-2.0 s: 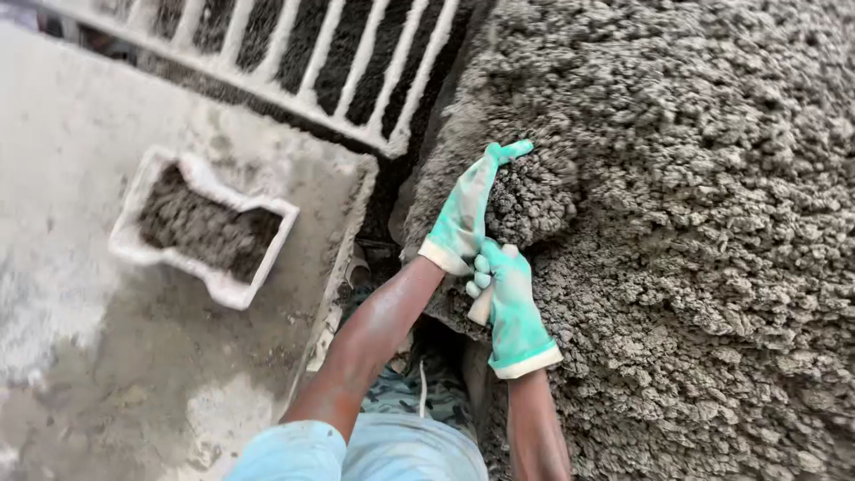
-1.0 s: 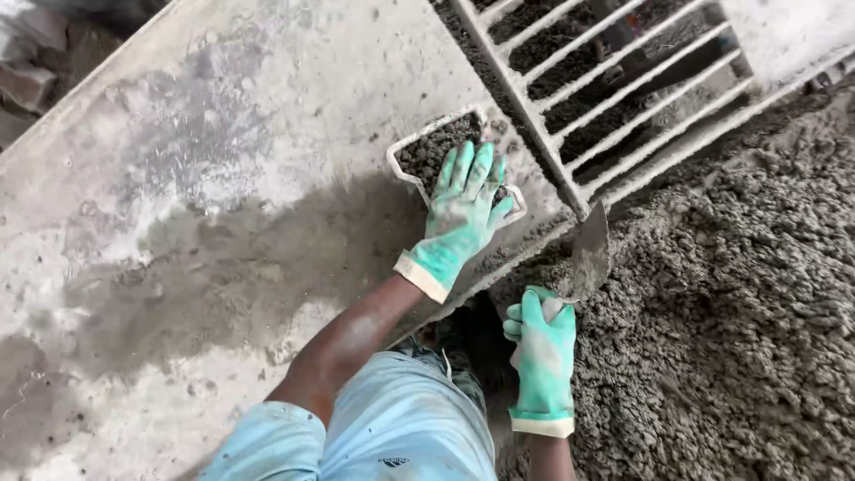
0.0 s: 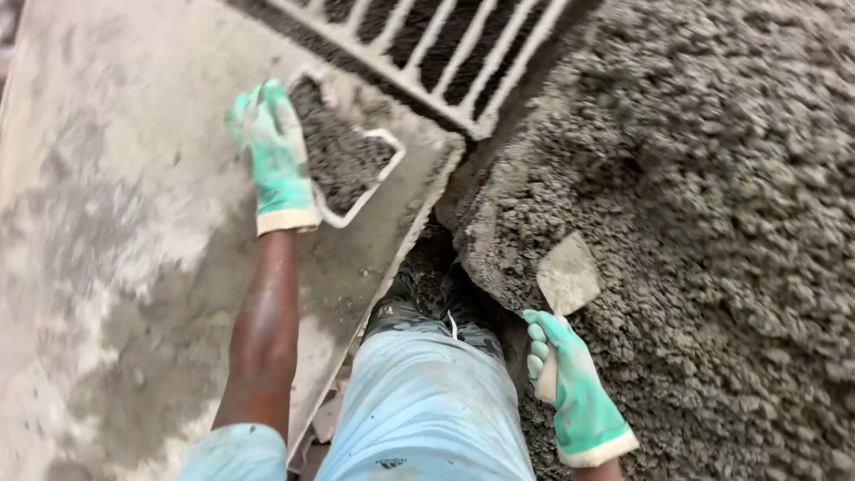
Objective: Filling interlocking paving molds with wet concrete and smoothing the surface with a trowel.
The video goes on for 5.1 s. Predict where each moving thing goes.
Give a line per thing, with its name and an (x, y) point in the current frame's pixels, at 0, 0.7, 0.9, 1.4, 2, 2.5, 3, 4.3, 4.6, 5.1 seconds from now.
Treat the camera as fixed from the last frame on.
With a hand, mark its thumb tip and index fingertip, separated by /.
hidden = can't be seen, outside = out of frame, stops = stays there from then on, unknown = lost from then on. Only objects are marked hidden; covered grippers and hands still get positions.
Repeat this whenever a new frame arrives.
metal trowel with pale handle: (565, 289) (574, 226) (618, 228) (515, 229) (373, 160) (428, 193) (447, 195) (458, 208) (452, 201) (251, 179)
white interlocking paver mold: (334, 147) (339, 150) (339, 150) (339, 150) (290, 163) (325, 147) (303, 126) (328, 118) (307, 128) (307, 128)
left hand: (277, 94)/(270, 82) (594, 159)/(598, 139) (615, 168)/(632, 149) (445, 137)/(482, 139) (300, 119)/(282, 90) (294, 94)/(301, 94) (368, 166)/(357, 138) (320, 83)/(286, 41) (234, 170)/(228, 141) (292, 280)/(271, 268)
right hand: (547, 313)/(534, 310) (553, 227)/(551, 228) (581, 236)/(577, 241) (487, 254)/(488, 264) (351, 212)/(358, 213) (400, 239)/(401, 237) (416, 238)/(418, 236) (445, 258)/(460, 254) (409, 268)/(391, 248) (265, 240)/(266, 240)

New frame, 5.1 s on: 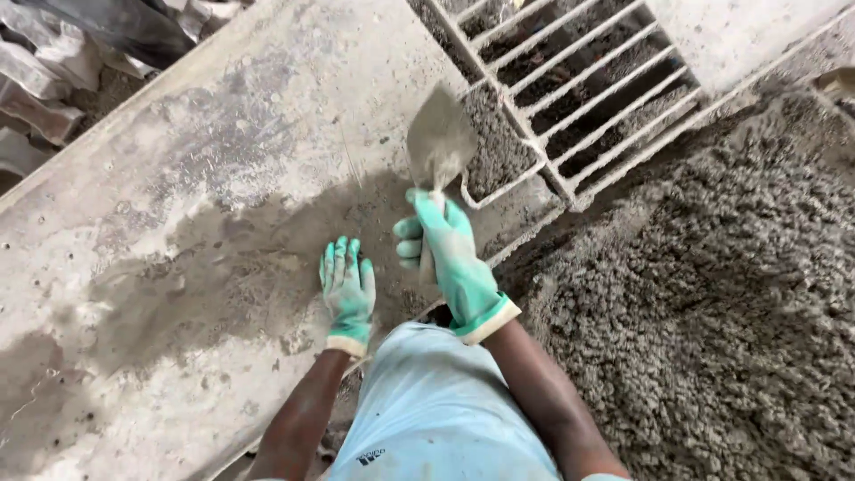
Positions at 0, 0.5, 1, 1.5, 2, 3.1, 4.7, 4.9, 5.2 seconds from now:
metal trowel with pale handle: (440, 155) (441, 146) (479, 142) (469, 127) (553, 228) (607, 254) (638, 270) (642, 272) (631, 268)
left hand: (365, 265)/(355, 245) (367, 262)/(353, 242) (369, 261)/(357, 242) (384, 245)/(373, 226) (482, 193)/(442, 158) (590, 72)/(556, 112) unknown
right hand: (422, 204)/(410, 208) (416, 205)/(402, 208) (443, 168)/(429, 170) (450, 149)/(433, 161) (528, 256)/(516, 264) (574, 273)/(555, 279) (625, 267)/(611, 266) (617, 265)/(616, 271) (609, 274)/(593, 264)

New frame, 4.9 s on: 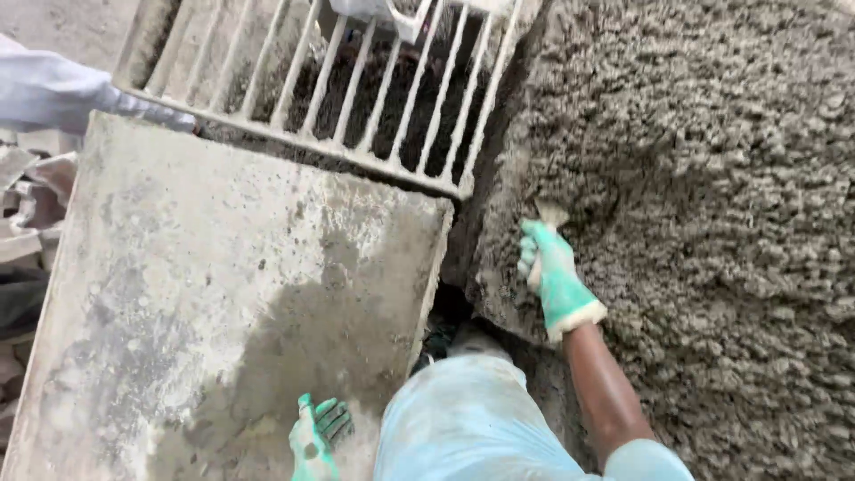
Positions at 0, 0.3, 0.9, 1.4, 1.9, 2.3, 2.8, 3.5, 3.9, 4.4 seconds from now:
metal trowel with pale handle: (549, 216) (532, 226) outside outside outside outside (387, 201) (398, 232) (388, 228) (400, 212)
white interlocking paver mold: (381, 11) (381, 11) (381, 11) (381, 11) (381, 11) outside outside stops
right hand: (525, 224)/(529, 229) (516, 245)/(501, 241) outside/(395, 8) outside outside outside (391, 240)/(390, 245) (396, 269)/(395, 275) (389, 269)/(393, 279) (399, 250)/(401, 269)

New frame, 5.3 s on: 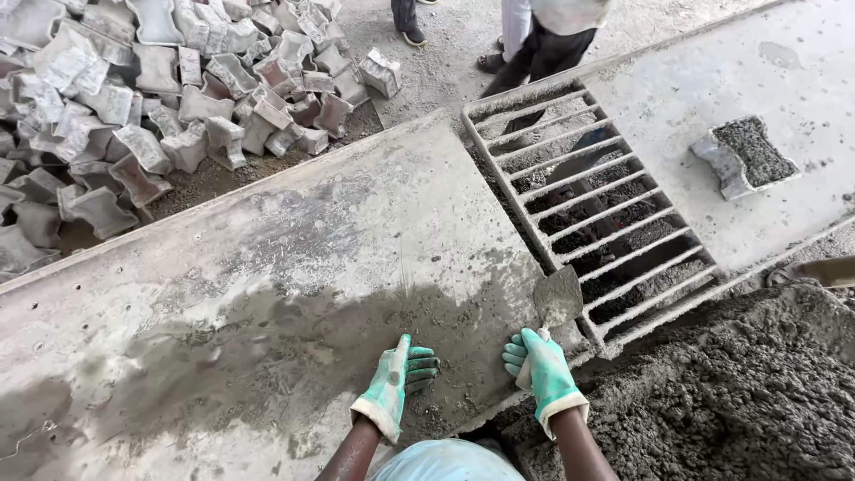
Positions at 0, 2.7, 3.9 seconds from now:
metal trowel with pale handle: (554, 307) hidden (524, 291)
left hand: (404, 335)/(431, 352) (348, 417)/(380, 424) (379, 336)/(406, 350)

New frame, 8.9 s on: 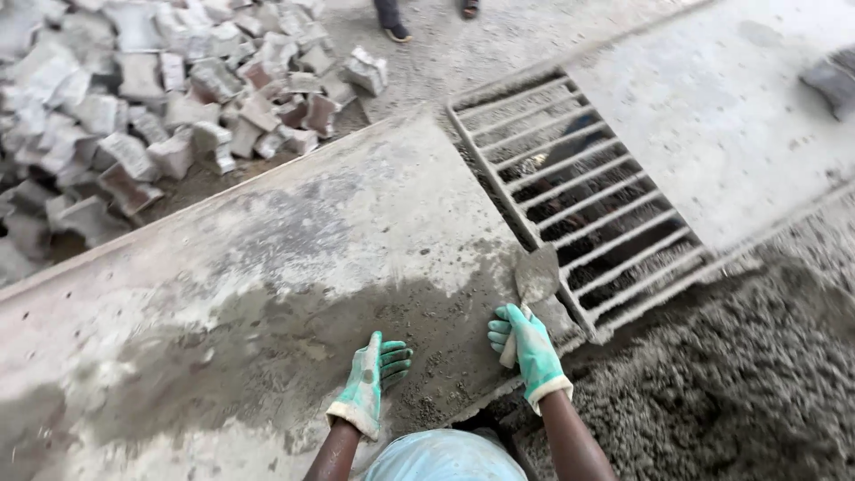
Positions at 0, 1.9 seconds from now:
left hand: (373, 332)/(401, 343) (318, 477)/(297, 453)

